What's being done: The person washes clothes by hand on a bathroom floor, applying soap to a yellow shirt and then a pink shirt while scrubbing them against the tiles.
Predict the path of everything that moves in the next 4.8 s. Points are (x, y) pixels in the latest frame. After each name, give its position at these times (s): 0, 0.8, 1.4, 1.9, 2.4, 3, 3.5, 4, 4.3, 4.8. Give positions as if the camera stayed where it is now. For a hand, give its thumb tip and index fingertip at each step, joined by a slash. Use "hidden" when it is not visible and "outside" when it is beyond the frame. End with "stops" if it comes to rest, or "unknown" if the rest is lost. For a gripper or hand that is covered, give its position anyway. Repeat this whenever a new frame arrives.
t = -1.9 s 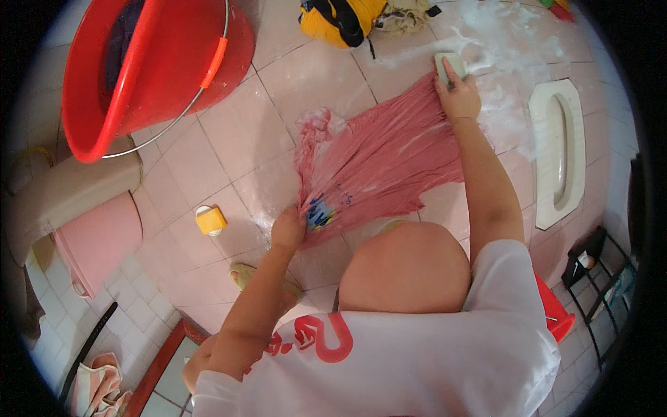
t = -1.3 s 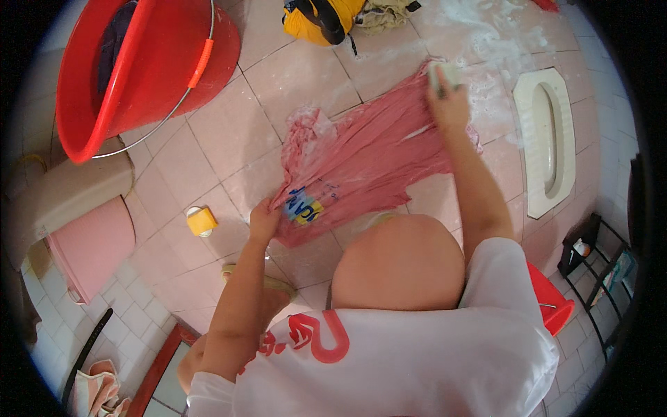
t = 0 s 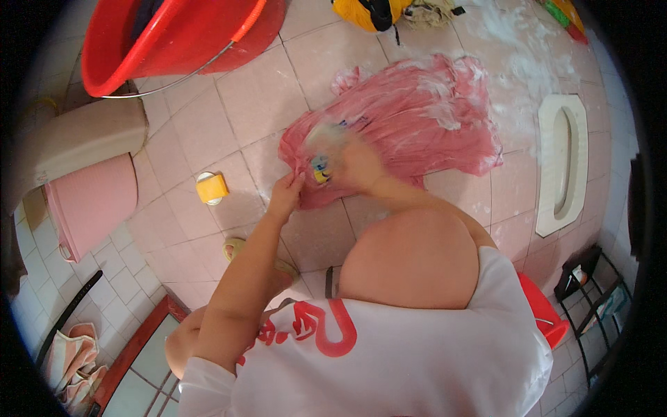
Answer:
pink T-shirt: (396, 123) (392, 129) (394, 132) (397, 138) (398, 140) (389, 152) (425, 136) (422, 139) (399, 147) (403, 145)
white scrub brush with red bristles: (326, 141) (495, 135) (501, 144) (497, 124) (471, 100) (397, 96) (375, 96) (361, 101) (401, 75) (410, 75)
left hand: (299, 177)/(303, 181) (297, 184)/(294, 181) (299, 185)/(302, 184) (303, 195)/(302, 196) (309, 195)/(309, 192) (311, 184)/(314, 184) (309, 193)/(306, 191) (313, 210)/(310, 206) (300, 211)/(299, 211) (293, 203)/(290, 210)
right hand: (346, 150)/(340, 134) (472, 139)/(483, 125) (476, 145)/(488, 136) (467, 121)/(479, 111) (447, 109)/(458, 94) (383, 120)/(386, 99) (367, 122)/(366, 101) (356, 126)/(352, 106) (388, 92)/(386, 72) (397, 93)/(396, 73)

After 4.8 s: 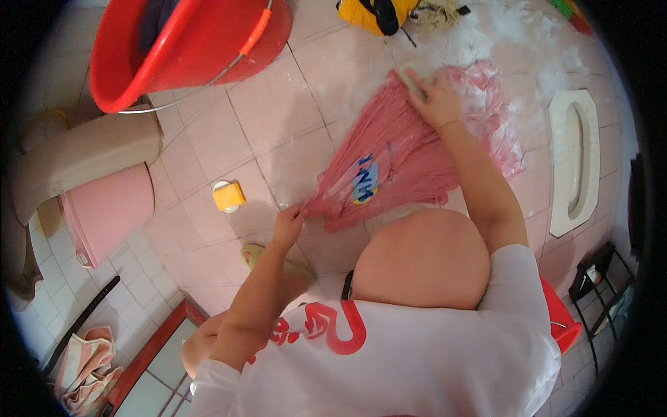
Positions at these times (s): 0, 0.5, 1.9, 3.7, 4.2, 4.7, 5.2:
pink T-shirt: (412, 148) (410, 148) (413, 135) (414, 130) (399, 138) (399, 142) (392, 145)
white scrub brush with red bristles: (415, 78) (435, 76) (341, 146) (519, 151) (507, 158) (493, 126) (426, 99)
left hand: (307, 209)/(303, 216) (304, 214)/(303, 224) (324, 194)/(318, 190) (299, 179)/(290, 190) (278, 195)/(270, 200) (306, 194)/(298, 195) (306, 193)/(298, 200)
right hand: (403, 97)/(401, 76) (424, 87)/(430, 74) (356, 163)/(342, 144) (494, 144)/(507, 134) (478, 161)/(488, 146) (466, 130)/(472, 122) (423, 121)/(420, 108)

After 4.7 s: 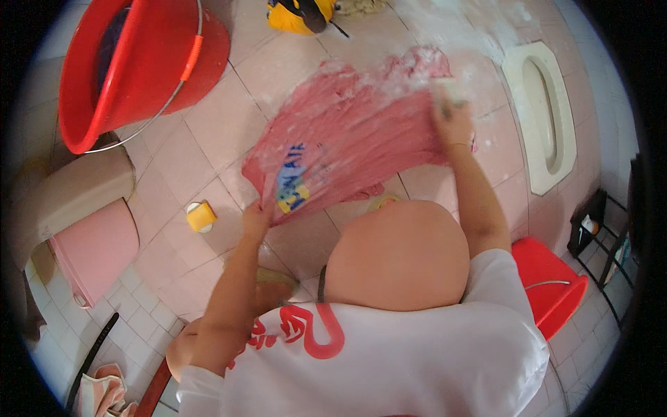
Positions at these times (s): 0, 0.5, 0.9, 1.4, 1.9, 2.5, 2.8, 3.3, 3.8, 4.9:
pink T-shirt: (354, 133) (349, 138) (362, 124) (359, 123) (361, 124) (363, 120) (368, 108) (359, 120) (357, 122) (372, 114)
white scrub brush with red bristles: (446, 97) (369, 85) (292, 177) (283, 185) (271, 187) (280, 199) (277, 90) (268, 136) (274, 175) (309, 125)
left hand: (272, 202)/(266, 204) (273, 201)/(267, 209) (278, 202)/(272, 209) (282, 204)/(280, 202) (292, 218)/(293, 214) (294, 226)/(292, 222) (283, 221)/(277, 217) (285, 226)/(283, 225) (288, 228)/(285, 229) (282, 230)/(276, 232)
right hand: (418, 107)/(424, 98) (370, 107)/(366, 96) (316, 157)/(304, 143) (303, 173)/(293, 160) (289, 182)/(277, 167) (293, 187)/(279, 180) (291, 118)/(278, 103) (283, 160)/(266, 148) (288, 181)/(269, 172) (324, 149)/(306, 138)

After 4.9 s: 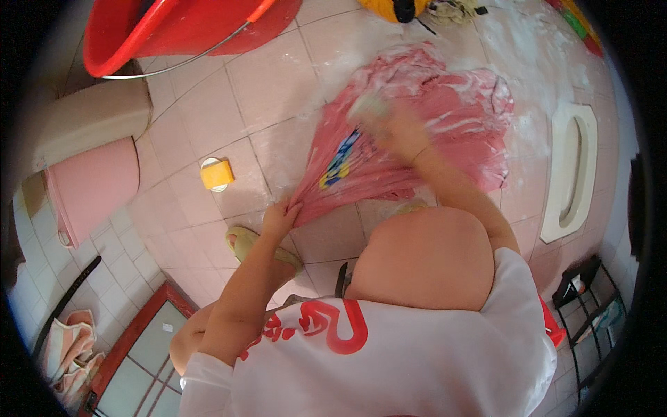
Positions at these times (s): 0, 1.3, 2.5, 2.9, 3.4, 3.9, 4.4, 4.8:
pink T-shirt: (427, 120) (396, 149) (394, 138) (410, 120) (412, 97) (413, 83) (412, 82) (394, 125)
white scrub brush with red bristles: (368, 111) (371, 84) (426, 91) (375, 138) (365, 91) (400, 106) (399, 105) (505, 115)
left hand: (303, 207)/(295, 207) (305, 184)/(300, 191) (287, 165)/(289, 170) (289, 160)/(289, 163) (307, 152)/(309, 155) (319, 176)/(316, 177) (316, 177)/(312, 181) (304, 198)/(295, 203)
right hand: (376, 139)/(361, 123) (365, 117)/(359, 98) (412, 114)/(409, 98) (402, 138)/(396, 118) (370, 108)/(367, 87) (405, 123)/(409, 106) (406, 127)/(408, 115) (483, 119)/(494, 107)

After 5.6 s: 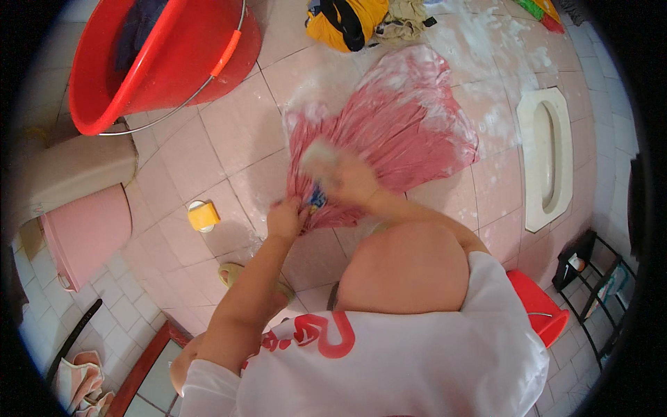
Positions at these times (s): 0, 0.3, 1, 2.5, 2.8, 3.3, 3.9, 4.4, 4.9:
pink T-shirt: (391, 141) (369, 161) (382, 150) (357, 169) (360, 168) (358, 157) (370, 147) stops
white scrub brush with red bristles: (318, 158) (459, 91) (321, 129) (396, 126) (447, 130) (432, 151) (421, 78) (419, 87) (409, 70)
left hand: (306, 211)/(296, 204) (286, 233)/(279, 236) (284, 239)/(279, 240) (281, 238)/(273, 236) (293, 247)/(286, 230) (284, 212)/(291, 209) (313, 188)/(321, 187) (295, 211)/(298, 211) (282, 223)/(282, 227)
right hand: (334, 166)/(323, 151) (438, 99)/(443, 88) (333, 150)/(327, 136) (397, 142)/(399, 124) (429, 145)/(454, 130) (435, 145)/(423, 142) (422, 71)/(424, 68) (407, 99)/(413, 87) (396, 89)/(398, 76)

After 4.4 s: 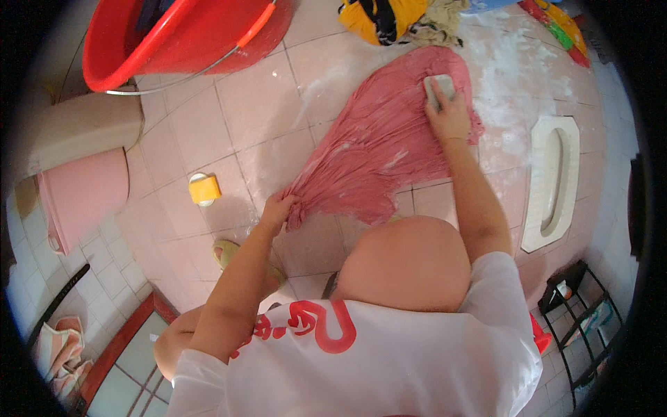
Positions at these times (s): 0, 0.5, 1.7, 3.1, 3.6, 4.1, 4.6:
pink T-shirt: (380, 144) (377, 142) (392, 127) (384, 146) (373, 150) (376, 157) (377, 163)
white scrub brush with red bristles: (439, 91) (432, 72) (352, 139) (477, 132) (453, 89) (422, 72) (443, 74)
left hand: (297, 196)/(300, 196) (281, 206)/(281, 210) (298, 192)/(297, 192) (287, 207)/(280, 205) (276, 209)/(272, 209) (277, 213)/(273, 218) (270, 223)/(265, 225)
right hand: (426, 100)/(432, 89) (416, 88)/(420, 76) (364, 153)/(367, 140) (454, 138)/(459, 124) (437, 99)/(445, 86) (406, 88)/(408, 70) (422, 83)/(427, 70)

